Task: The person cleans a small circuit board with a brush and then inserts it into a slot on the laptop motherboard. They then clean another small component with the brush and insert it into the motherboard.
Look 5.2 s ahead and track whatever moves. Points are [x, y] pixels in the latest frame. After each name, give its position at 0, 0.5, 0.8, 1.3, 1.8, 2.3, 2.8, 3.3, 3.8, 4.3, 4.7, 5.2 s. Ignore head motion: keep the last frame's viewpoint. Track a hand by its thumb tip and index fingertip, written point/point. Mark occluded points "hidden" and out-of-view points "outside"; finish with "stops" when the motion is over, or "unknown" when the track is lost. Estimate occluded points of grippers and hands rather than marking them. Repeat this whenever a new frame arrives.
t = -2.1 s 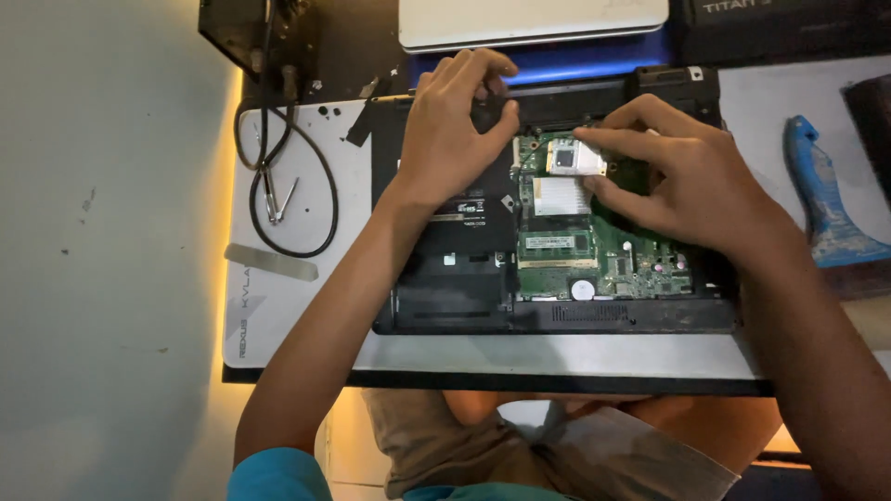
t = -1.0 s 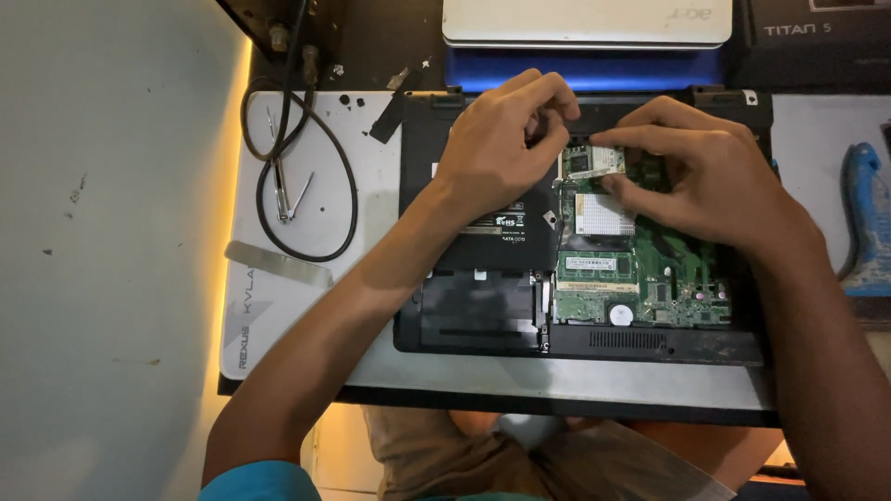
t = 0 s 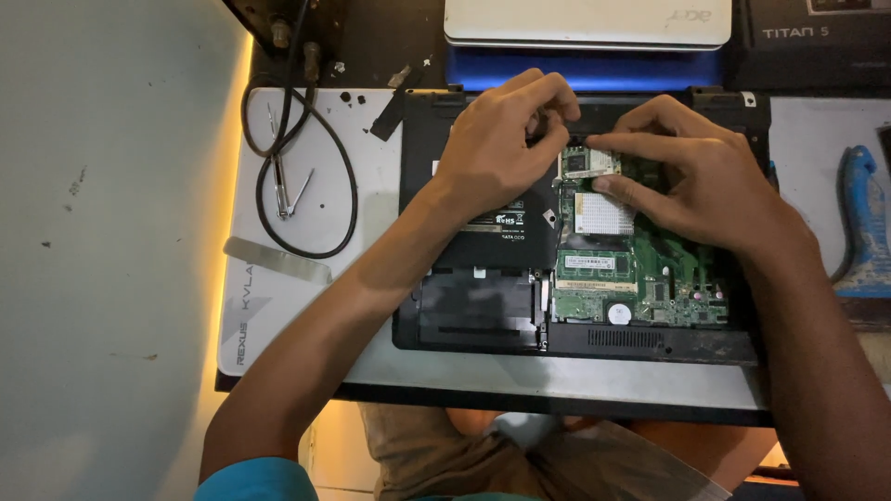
thin black antenna wire: hidden hidden hidden hidden hidden hidden hidden [615, 174] hidden hidden hidden [610, 194]
left hand: [559, 121]/[570, 124] [564, 127]/[571, 129] [564, 126]/[571, 128] [572, 130]/[577, 133] [592, 188]/[588, 139] [593, 180]/[590, 143] [589, 136]/[588, 144] [609, 169]/[602, 157] [571, 132]/[578, 133] [583, 141]/[584, 142] [571, 140]/[578, 146] [572, 128]/[583, 137]
right hand: [601, 190]/[590, 144] [597, 191]/[588, 141] [598, 192]/[586, 143] [593, 192]/[585, 145] [657, 161]/[646, 151] [630, 158]/[639, 152] [659, 177]/[670, 180] [637, 180]/[632, 173] [638, 146]/[638, 137] [627, 144]/[626, 131] [638, 147]/[629, 131] [643, 179]/[630, 193]

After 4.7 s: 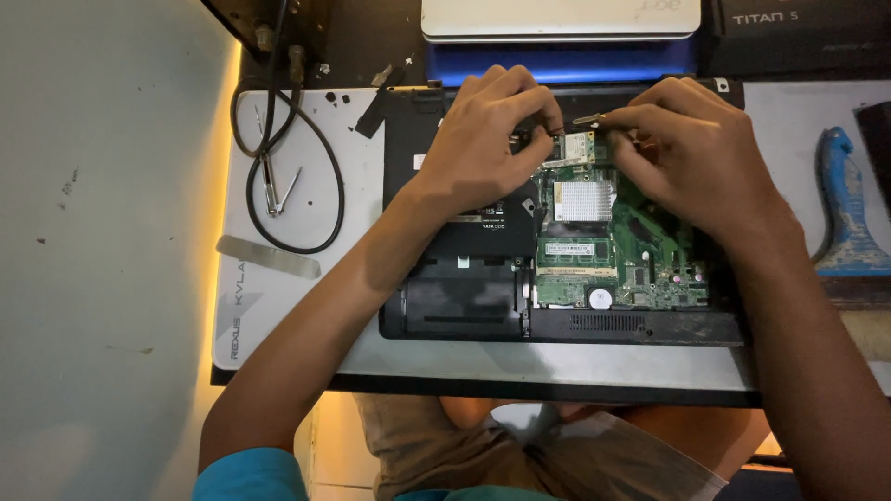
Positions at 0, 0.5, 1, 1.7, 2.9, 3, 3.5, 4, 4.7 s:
thin black antenna wire: hidden [584, 181] [576, 134] [572, 163] hidden hidden hidden hidden [580, 147]
left hand: [544, 131]/[551, 136] [544, 118]/[555, 126] [566, 154]/[553, 157] [557, 164]/[560, 161] [557, 136]/[539, 144] [560, 140]/[539, 145] [568, 158]/[551, 139] [574, 169]/[565, 139] [576, 171]/[554, 160]
right hand: [611, 136]/[602, 121] [614, 165]/[603, 180] [612, 140]/[604, 128] [607, 173]/[588, 169] [606, 155]/[594, 133] [604, 160]/[595, 135] [597, 166]/[591, 145] [600, 161]/[591, 147] [607, 158]/[594, 145]

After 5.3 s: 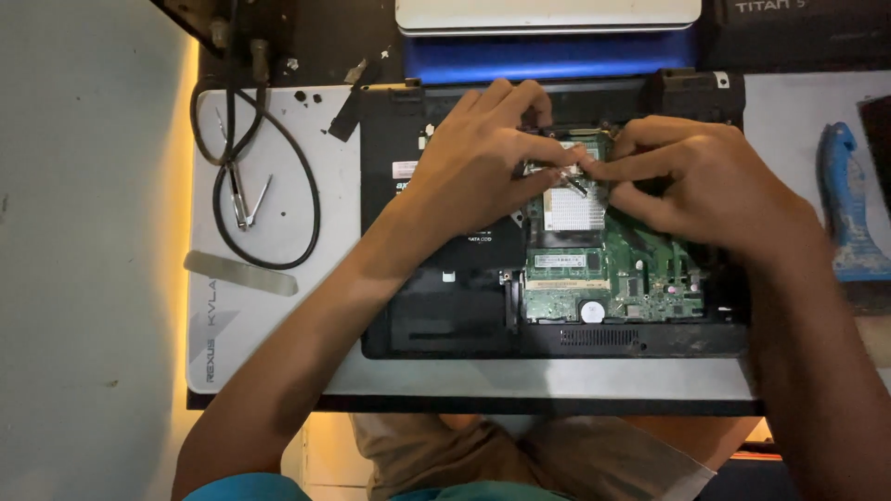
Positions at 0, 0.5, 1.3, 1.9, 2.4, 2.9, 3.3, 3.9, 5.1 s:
blue and black screwdriver: hidden hidden hidden hidden [773, 192] [786, 165] [506, 175] [289, 98] [293, 103]
left hand: [571, 173]/[575, 165] [577, 169]/[576, 171] [573, 152]/[575, 79] [572, 176]/[577, 163] [573, 177]/[579, 164] [562, 180]/[568, 163] [576, 175]/[573, 148] [519, 159]/[533, 136] [570, 173]/[580, 162]
right hand: [612, 186]/[585, 176] [628, 176]/[583, 161] [408, 242]/[392, 221] [679, 228]/[669, 200] outside [772, 190]/[778, 176] [518, 173]/[515, 138] [292, 97]/[303, 87] [313, 109]/[330, 105]

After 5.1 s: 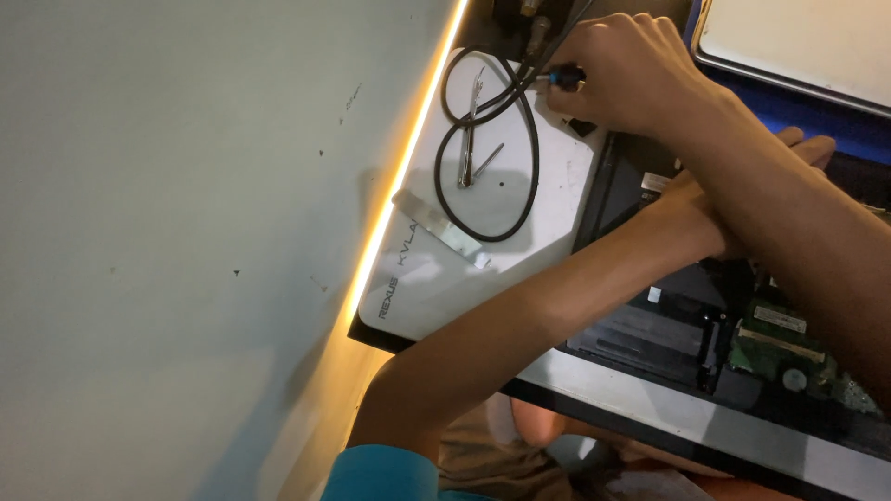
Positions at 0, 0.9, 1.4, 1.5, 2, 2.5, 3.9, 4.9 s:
small wireless card with white label: hidden hidden [818, 206] [814, 210] [806, 210] [823, 205] [823, 204] [836, 211]
blue and black screwdriver: [565, 77] outside outside outside outside outside outside outside
left hand: [802, 227]/[807, 220] [811, 232]/[808, 225] [835, 230]/[816, 218] [831, 230]/[817, 212] [825, 214]/[841, 183] [837, 218]/[870, 183] [847, 213]/[843, 207] [851, 217]/[869, 211]
right hand: [556, 88]/[570, 90] [859, 127]/[869, 116] outside [890, 186]/outside [855, 193]/[854, 192] [871, 200]/[863, 200] [861, 206]/[854, 214] outside

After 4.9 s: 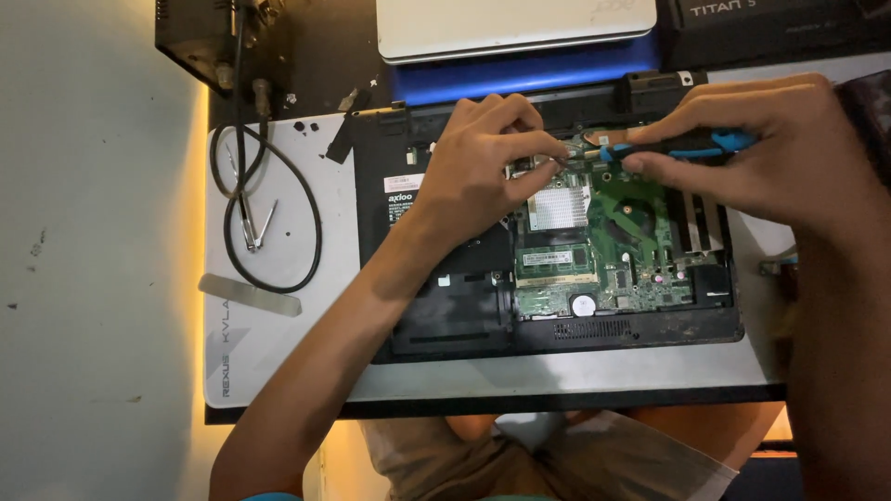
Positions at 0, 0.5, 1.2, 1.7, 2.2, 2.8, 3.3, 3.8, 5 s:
blue and black screwdriver: [674, 147] [676, 147] [649, 137] [635, 138] [610, 128] [616, 123] [617, 123] hidden [596, 106]
left hand: [561, 162]/[567, 154] [560, 163]/[566, 159] [564, 174]/[567, 170] [560, 172]/[563, 165] [561, 180]/[558, 174] [551, 177]/[553, 178] [549, 171]/[560, 168] [540, 183]/[543, 181] [478, 141]/[519, 126]
right hand: [629, 173]/[626, 142] [629, 176]/[628, 143] [616, 160]/[622, 141] [604, 167]/[605, 142] [579, 156]/[594, 143] [575, 155]/[599, 134] [578, 149]/[598, 135] unknown

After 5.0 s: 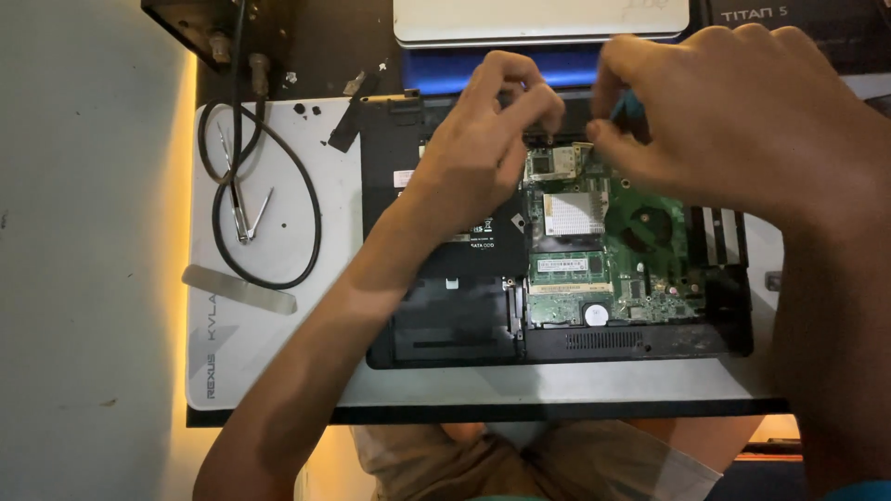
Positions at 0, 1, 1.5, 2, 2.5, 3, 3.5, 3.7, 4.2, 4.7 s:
blue and black screwdriver: [628, 110] [619, 114] [626, 104] [631, 113] [639, 115] [641, 112] [630, 113] [630, 111] [644, 122] [639, 107]
left hand: [502, 140]/[549, 127] [559, 171]/[570, 138] [609, 172]/[590, 139] [603, 173]/[593, 165] [611, 174]/[606, 158] [600, 166]/[608, 154] [557, 177]/[561, 177] [558, 177]/[557, 176] [558, 175]/[555, 171] [571, 176]/[571, 169]
right hand: [596, 132]/[618, 87] [568, 140]/[623, 88] [586, 106]/[630, 82] [572, 133]/[667, 124] [573, 124]/[651, 95] [577, 129]/[622, 91] [570, 125]/[625, 96] [605, 119]/[612, 92] [582, 103]/[641, 111] [587, 115]/[630, 99]

